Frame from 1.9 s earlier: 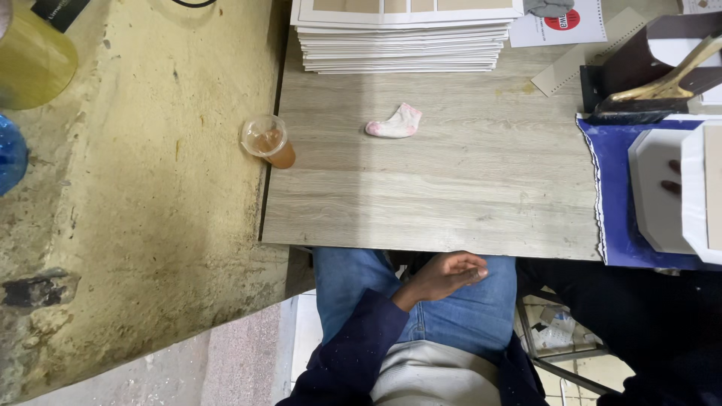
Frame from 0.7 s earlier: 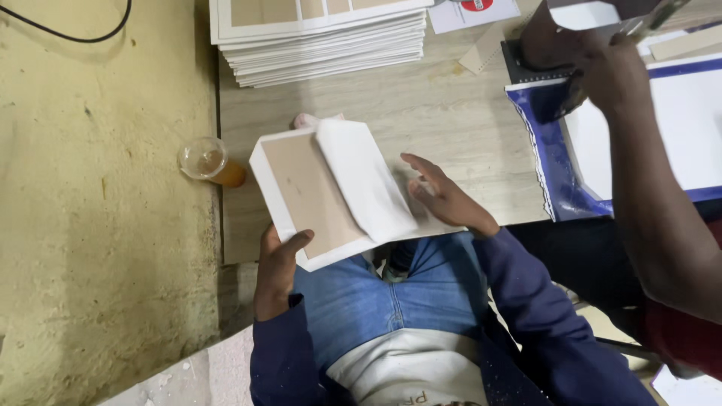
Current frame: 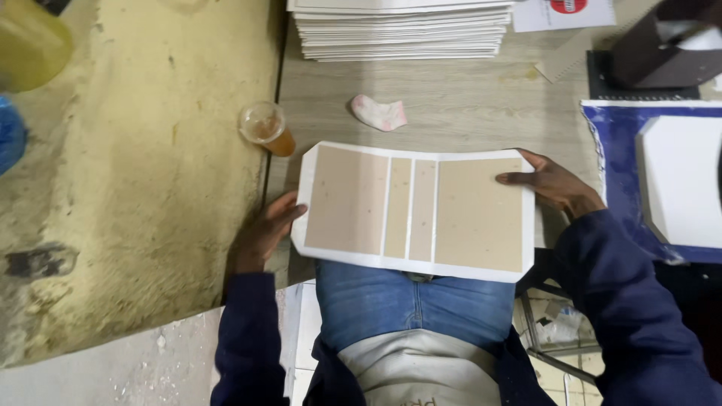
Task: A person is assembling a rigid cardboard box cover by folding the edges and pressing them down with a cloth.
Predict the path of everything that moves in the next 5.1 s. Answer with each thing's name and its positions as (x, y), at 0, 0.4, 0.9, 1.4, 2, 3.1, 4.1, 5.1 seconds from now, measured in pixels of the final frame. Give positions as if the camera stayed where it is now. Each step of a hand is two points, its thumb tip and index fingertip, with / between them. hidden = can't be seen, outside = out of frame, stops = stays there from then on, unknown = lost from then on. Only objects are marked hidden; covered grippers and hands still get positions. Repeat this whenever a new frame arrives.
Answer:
small white and pink sock: (378, 114) (378, 114) (378, 114) (378, 114) (378, 114) (368, 110) (392, 153) (430, 80)
white paper-wrapped cardboard box cover: (412, 211) (419, 197) (423, 201) (426, 206) (421, 211) (417, 209) (416, 208) (417, 230)
left hand: (308, 212)/(311, 197) (348, 163)/(347, 135) (364, 165)/(342, 143) (406, 170)/(391, 151) (400, 188)/(406, 170) (366, 182)/(360, 155) (361, 186)/(361, 174) (364, 214)/(350, 208)
right hand: (499, 185)/(493, 164) (500, 171)/(496, 157) (439, 180)/(449, 153) (424, 183)/(443, 155) (410, 189)/(422, 161) (403, 126)/(388, 111) (404, 169)/(403, 167) (406, 168)/(403, 110)

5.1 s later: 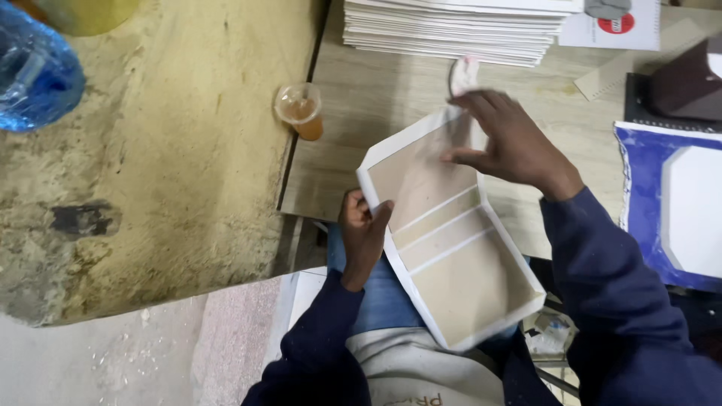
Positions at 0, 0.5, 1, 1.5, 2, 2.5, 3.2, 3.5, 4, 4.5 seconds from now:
small white and pink sock: (464, 77) (464, 77) (464, 77) (464, 77) (464, 77) (469, 79) (465, 159) (566, 118) (552, 97) (552, 97)
white paper-wrapped cardboard box cover: (444, 231) (505, 188) (447, 195) (446, 207) (445, 205) (449, 205) (448, 204) (450, 203) (426, 240) (443, 215)
left hand: (391, 208)/(376, 201) (417, 242)/(420, 229) (407, 157)/(394, 137) (401, 186)/(409, 166) (403, 183)/(402, 160) (398, 175)/(394, 159) (389, 175)/(390, 162) (401, 179)/(396, 174) (351, 207)/(338, 197) (382, 129)/(378, 119)
right hand: (445, 167)/(449, 108) (554, 87)/(556, 75) (454, 179)/(471, 148) (424, 185)/(429, 180) (481, 195)/(509, 165) (474, 102)/(468, 78) (468, 172)/(466, 169) (546, 137)/(555, 121) (479, 199)/(469, 200) (493, 112)/(494, 104)

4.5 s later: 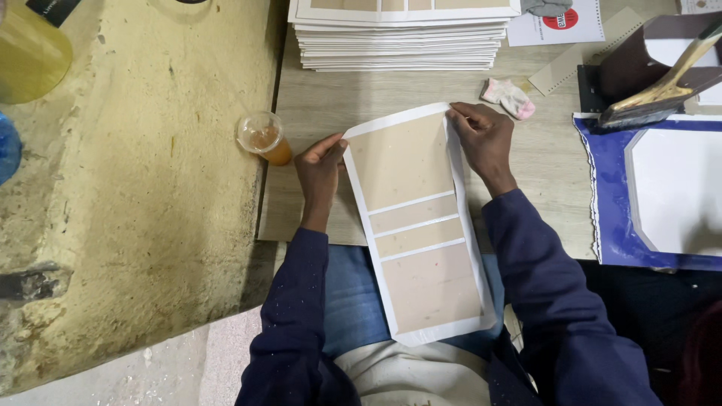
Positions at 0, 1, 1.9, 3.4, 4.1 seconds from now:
white paper-wrapped cardboard box cover: (417, 224) (420, 229) (417, 230) (409, 207) (406, 260)
left hand: (347, 147)/(342, 138) (365, 147)/(365, 135) (379, 165)/(373, 152) (336, 172)/(340, 164) (353, 158)/(349, 143)
right hand: (452, 119)/(452, 112) (461, 122)/(458, 127) (403, 167)/(425, 150) (375, 315)/(377, 309) (457, 158)/(454, 151)

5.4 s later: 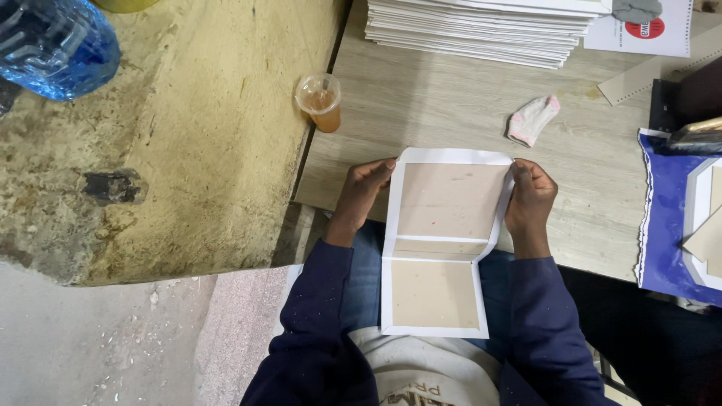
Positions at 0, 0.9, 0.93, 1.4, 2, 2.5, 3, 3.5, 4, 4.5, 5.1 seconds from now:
small white and pink sock: (532, 120) (532, 120) (532, 120) (532, 120) (478, 165) (555, 201) (588, 215) (522, 204) (529, 212) (511, 196) (483, 213)
white paper-wrapped cardboard box cover: (440, 248) (430, 248) (430, 247) (428, 248) (431, 245) (440, 263) (536, 110) (495, 173) stops
left hand: (397, 169)/(404, 166) (407, 187)/(412, 177) (407, 186)/(412, 174) (410, 183)/(410, 170) (409, 183)/(417, 174) (412, 246)/(407, 250) (549, 185)/(594, 134) (448, 178)/(420, 142) (449, 177)/(418, 141) (450, 184)/(421, 143) (444, 177)/(422, 143)
right hand: (518, 174)/(510, 169) (420, 189)/(438, 163) (419, 188)/(435, 168) (444, 209)/(452, 200) (470, 181)/(470, 176) (545, 208)/(555, 213) (596, 214)/(596, 217) (513, 221)/(517, 210) (520, 224)/(524, 223) (493, 209)/(493, 207) (470, 227)/(466, 232)

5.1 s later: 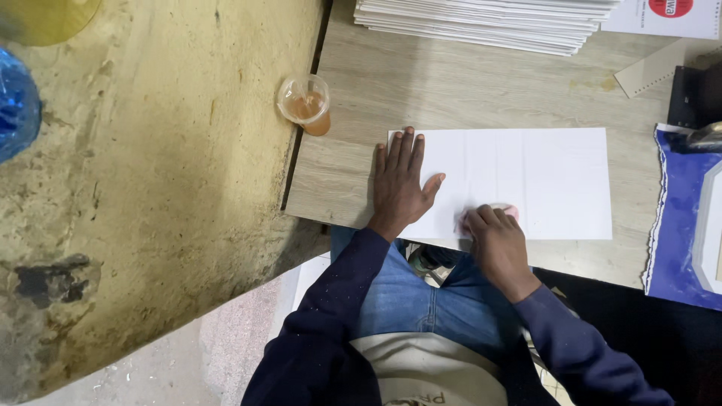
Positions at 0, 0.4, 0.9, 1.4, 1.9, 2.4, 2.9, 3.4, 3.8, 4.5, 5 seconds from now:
small white and pink sock: (487, 218) (475, 135) (478, 128) (551, 171) (575, 158) (505, 162) (545, 225) (555, 227) (568, 222) (539, 218) (520, 201)
left hand: (447, 184)/(422, 145) (448, 185)/(422, 144) (446, 184)/(422, 145) (444, 183)/(423, 143) (443, 181)/(422, 142) (444, 180)/(424, 144) (435, 177)/(422, 145) (432, 176)/(424, 146) (431, 177)/(423, 145) (422, 181)/(421, 151) (442, 190)/(418, 149)
right hand: (473, 235)/(469, 238) (460, 147)/(462, 153) (465, 138)/(467, 139) (547, 175)/(557, 176) (574, 161)/(575, 164) (483, 166)/(489, 170) (520, 221)/(531, 215) (538, 226)/(544, 235) (567, 227)/(564, 231) (530, 221)/(534, 220) (510, 199)/(500, 194)

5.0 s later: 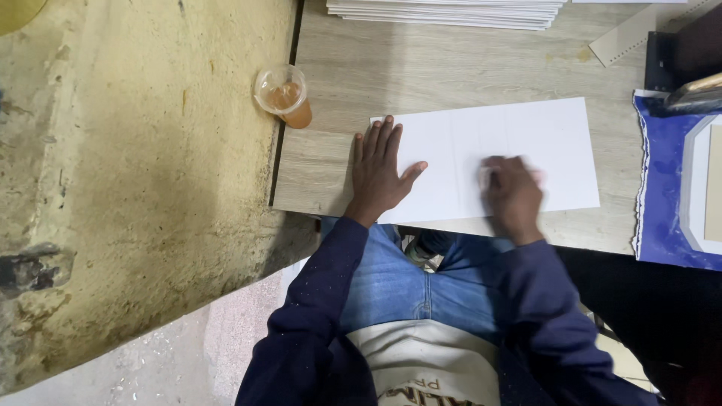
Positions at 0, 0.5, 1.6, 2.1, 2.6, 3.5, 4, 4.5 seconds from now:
small white and pink sock: (505, 177) (519, 109) (539, 201) (343, 234) (370, 192) (441, 80) (460, 81) (460, 81)
white paper-wrapped cardboard box cover: (483, 161) (482, 159) (483, 160) (528, 180) outside outside stops
white paper-wrapped cardboard box cover: (706, 186) (706, 186) (706, 186) (706, 186) (706, 186) (471, 169) (428, 217) (500, 206)
left hand: (428, 172)/(401, 134) (434, 174)/(401, 135) (460, 267)/(446, 182) (334, 209)/(339, 200) (355, 191)/(361, 187) (470, 58)/outside (386, 260)/(377, 249) (442, 272)/(443, 218)
right hand: (496, 176)/(486, 172) (497, 114)/(497, 111) (529, 199)/(529, 200) (519, 230)/(505, 212) outside (478, 163)/(518, 126) (466, 226)/(493, 202) (625, 193)/(554, 196)

